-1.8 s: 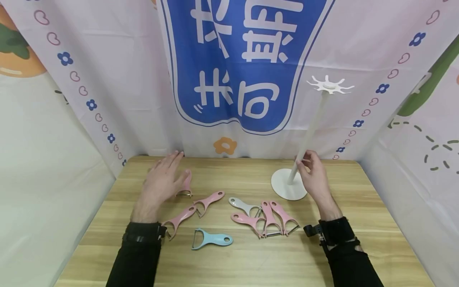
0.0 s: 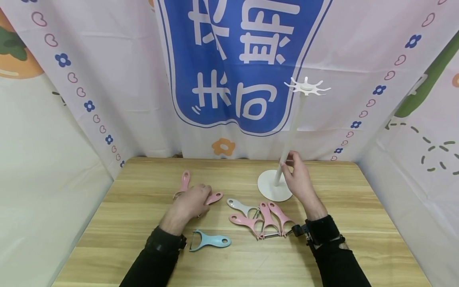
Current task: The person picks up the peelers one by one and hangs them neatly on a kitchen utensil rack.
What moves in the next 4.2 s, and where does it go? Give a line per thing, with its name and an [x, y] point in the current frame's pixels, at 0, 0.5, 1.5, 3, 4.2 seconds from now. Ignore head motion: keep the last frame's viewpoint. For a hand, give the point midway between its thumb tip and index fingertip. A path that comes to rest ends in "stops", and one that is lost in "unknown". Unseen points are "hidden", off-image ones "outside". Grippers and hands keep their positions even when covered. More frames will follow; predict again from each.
white utensil rack: [292, 135] [292, 134] [283, 137] stops
pink peeler: [213, 199] [212, 194] [214, 173] [243, 131] [279, 120]
left hand: [204, 201] [203, 194] [208, 176] [234, 136] [270, 126]

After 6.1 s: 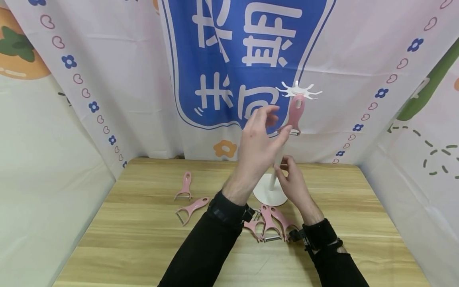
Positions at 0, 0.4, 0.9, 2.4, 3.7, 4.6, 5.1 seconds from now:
white utensil rack: [281, 151] [283, 143] stops
pink peeler: [194, 207] [194, 207] [194, 207] [194, 207] [208, 201] [222, 181] [234, 168]
left hand: [278, 119] [259, 127] [238, 142] [205, 191] [198, 199] [214, 179] [225, 167]

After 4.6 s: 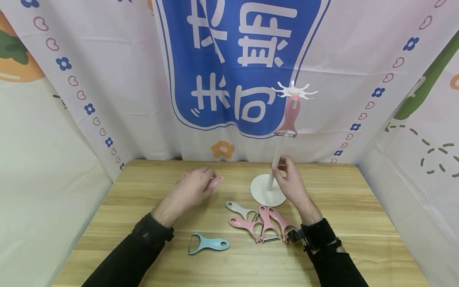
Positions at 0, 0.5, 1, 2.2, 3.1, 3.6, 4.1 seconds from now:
pink peeler: [214, 183] [225, 169] [234, 156] [250, 119] [266, 106] [271, 107] [274, 110]
left hand: [212, 180] [222, 168] [233, 154] [244, 120] [262, 106] [268, 106] [270, 109]

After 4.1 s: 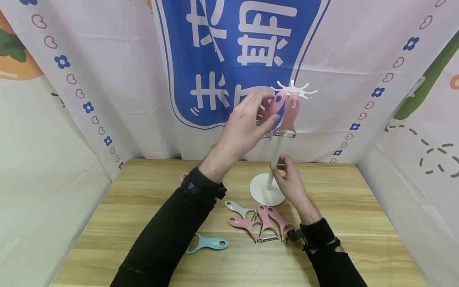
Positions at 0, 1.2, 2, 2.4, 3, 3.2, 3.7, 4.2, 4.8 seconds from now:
pink peeler: [273, 109] [280, 115] stops
pink peeler: [184, 176] [184, 176] [184, 176] [184, 176] [184, 176] [184, 176] [184, 176] [184, 176] [186, 191]
left hand: [269, 108] [256, 117] [232, 132] [221, 140] [215, 148] [214, 149] [207, 151] [197, 163] [183, 175]

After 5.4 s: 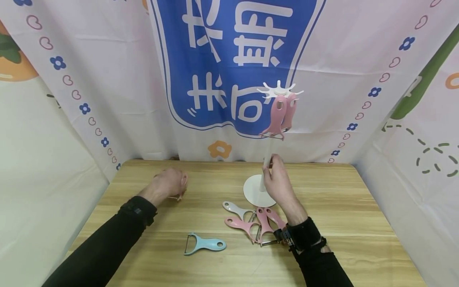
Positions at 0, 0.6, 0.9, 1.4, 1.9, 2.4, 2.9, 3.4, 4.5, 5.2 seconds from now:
pink peeler: [184, 185] [186, 183] [187, 183] [188, 182] [189, 182] [196, 172] [206, 159] [217, 146] [236, 124] [243, 112]
left hand: [176, 184] [179, 185] [180, 184] [180, 183] [182, 180] [190, 173] [200, 160] [212, 148] [228, 128] [234, 116]

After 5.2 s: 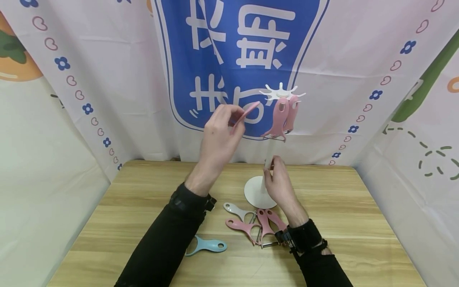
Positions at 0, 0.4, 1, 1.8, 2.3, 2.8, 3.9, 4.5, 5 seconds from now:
pink peeler: [245, 113] [247, 110] [255, 107] [264, 107] [264, 111] [263, 116] stops
left hand: [236, 117] [239, 113] [245, 110] [250, 115] [257, 120] [254, 124] [228, 152] [228, 177] [225, 198]

